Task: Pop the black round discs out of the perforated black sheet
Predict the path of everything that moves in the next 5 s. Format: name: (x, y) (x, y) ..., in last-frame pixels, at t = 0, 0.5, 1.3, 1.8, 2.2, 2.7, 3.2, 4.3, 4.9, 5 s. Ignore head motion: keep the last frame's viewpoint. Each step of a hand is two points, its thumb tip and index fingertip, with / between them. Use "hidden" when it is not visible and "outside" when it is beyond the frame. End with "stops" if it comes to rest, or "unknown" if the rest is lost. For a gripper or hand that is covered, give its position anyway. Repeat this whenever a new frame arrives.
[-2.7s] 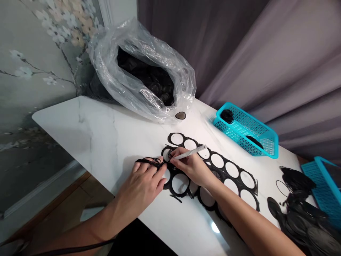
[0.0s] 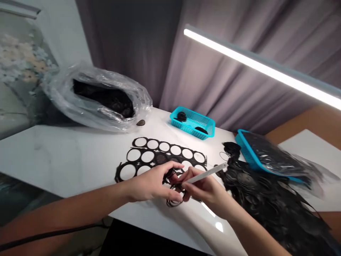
white craft knife: (204, 175) (261, 167) (304, 171) (226, 174) (268, 189) (284, 185) outside (209, 156) (227, 158) (226, 158)
bunch of thin black rings: (174, 186) (196, 139) (236, 144) stops
pile of black mesh discs: (272, 203) (272, 203) (272, 203) (268, 196) (291, 204) (288, 205) stops
black mesh disc: (220, 169) (220, 169) (220, 169) (220, 169) (220, 169) (222, 165) (301, 187) hidden hidden hidden
left hand: (179, 197)/(184, 168) (203, 145)/(212, 147) (247, 143)/(246, 140) (211, 178)/(218, 178) (208, 178)/(213, 183) (228, 172)/(226, 167) (289, 187)/(298, 183) (215, 200)/(226, 206) (201, 174)/(209, 161) (201, 175)/(208, 159)
right hand: (184, 183)/(185, 188) (238, 157)/(235, 162) (271, 155)/(266, 158) (233, 168)/(230, 167) (272, 184)/(269, 183) (262, 175)/(263, 181) outside (203, 152)/(204, 154) (213, 156)/(213, 158) (212, 157)/(212, 159)

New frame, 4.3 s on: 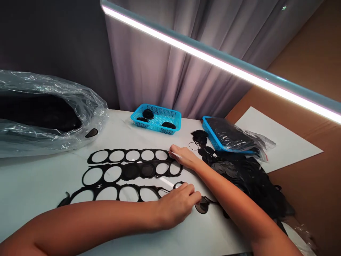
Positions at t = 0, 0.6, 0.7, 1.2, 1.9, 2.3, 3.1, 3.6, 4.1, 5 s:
white craft knife: (176, 155) (192, 154) (191, 154) (190, 153) (200, 155) (195, 170) (210, 151) (215, 183) (209, 201) (241, 170)
bunch of thin black rings: hidden hidden hidden hidden hidden hidden (199, 149) (191, 180) (189, 188) (220, 165)
left hand: (185, 202)/(196, 205) (171, 177)/(177, 161) (171, 177)/(176, 159) (172, 179)/(175, 162) (171, 180)/(174, 166) (169, 195)/(175, 177) (169, 194)/(174, 177) (174, 228)/(184, 204) (175, 227)/(186, 205) (172, 227)/(184, 205)
right hand: (170, 152)/(172, 154) (179, 155)/(180, 157) (178, 155)/(179, 158) (178, 156)/(179, 158) (186, 158)/(186, 162) (179, 172)/(180, 176) (203, 151)/(202, 155) (197, 184)/(198, 189) (189, 199)/(193, 207) (220, 165)/(220, 168)

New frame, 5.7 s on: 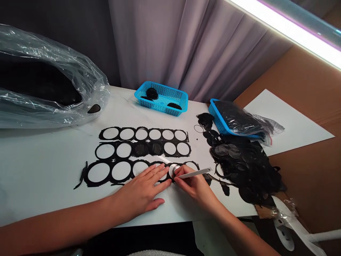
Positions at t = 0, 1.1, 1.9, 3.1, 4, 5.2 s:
white craft knife: (194, 174) (191, 134) (177, 167) (178, 131) (170, 118) (160, 132)
bunch of thin black rings: (176, 170) (179, 141) (171, 147) (167, 133) (155, 128) (150, 143)
left hand: (162, 199)/(171, 182) (161, 172)/(166, 156) (160, 172)/(166, 158) (161, 157)/(165, 142) (146, 158)/(149, 142) (142, 143)/(146, 133)
right hand: (175, 177)/(180, 182) (177, 138)/(179, 142) (171, 156)/(169, 158) (166, 137)/(169, 140) (156, 124)/(159, 128) (152, 138)/(157, 141)

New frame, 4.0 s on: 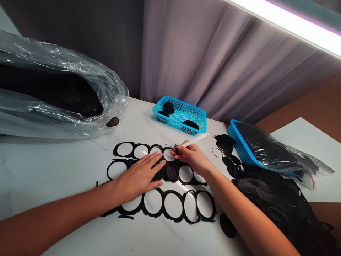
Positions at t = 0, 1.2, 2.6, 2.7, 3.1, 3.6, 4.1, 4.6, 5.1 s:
white craft knife: (192, 141) (183, 159) (201, 144) (214, 143) (195, 140) (170, 152) (163, 166) (212, 140) (158, 142)
bunch of thin black rings: (175, 149) (171, 170) (195, 141) (206, 141) (177, 146) (156, 155) (154, 155) (193, 145) (143, 150)
left hand: (160, 181)/(165, 163) (159, 166)/(165, 154) (161, 184)/(169, 171) (161, 185)/(169, 171) (150, 181)/(153, 165) (148, 183)/(150, 164) (148, 183)/(150, 164) (146, 182)/(149, 163) (131, 181)/(135, 165)
right hand: (177, 146)/(179, 149) (174, 165)/(177, 167) (196, 146)/(196, 149) (206, 142)/(207, 145) (178, 143)/(182, 145) (153, 159)/(157, 163) (153, 162)/(154, 167) (194, 142)/(197, 145) (142, 150)/(148, 153)

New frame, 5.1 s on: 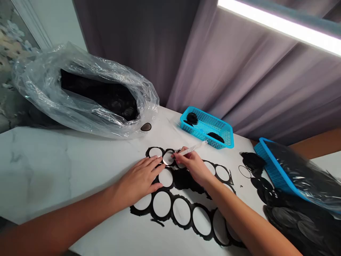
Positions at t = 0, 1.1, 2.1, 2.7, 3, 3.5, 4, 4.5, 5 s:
white craft knife: (191, 149) (223, 150) (180, 144) (168, 157) (180, 151) (268, 183) (248, 187) (192, 173) (179, 196)
bunch of thin black rings: (175, 154) (208, 150) (165, 151) (161, 151) (168, 145) (241, 176) (227, 187) (179, 180) (169, 180)
left hand: (161, 183)/(165, 168) (163, 182)/(163, 169) (146, 176)/(150, 163) (147, 177)/(150, 165) (146, 174)/(150, 166) (150, 164)/(151, 159) (166, 195)/(169, 187) (160, 207)/(164, 189) (158, 208)/(163, 191)
right hand: (175, 154)/(179, 157) (205, 148)/(207, 153) (165, 148)/(170, 151) (154, 160)/(156, 165) (173, 150)/(173, 154) (239, 173)/(239, 174) (235, 185)/(237, 186) (176, 181)/(177, 183) (167, 192)/(168, 198)

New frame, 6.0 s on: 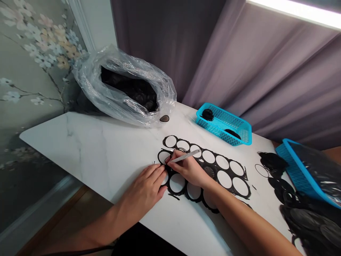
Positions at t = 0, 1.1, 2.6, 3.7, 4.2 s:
white craft knife: (184, 156) (178, 175) (242, 136) (275, 172) (283, 228)
bunch of thin black rings: (175, 155) (174, 152) (218, 147) (241, 185) (250, 240)
left hand: (165, 185)/(167, 174) (164, 183)/(168, 174) (180, 157)/(183, 158) (177, 145)/(178, 140) (242, 239)/(231, 244)
right hand: (169, 163)/(173, 165) (174, 161)/(174, 166) (215, 145)/(220, 152) (251, 173)/(247, 175) (272, 224)/(257, 220)

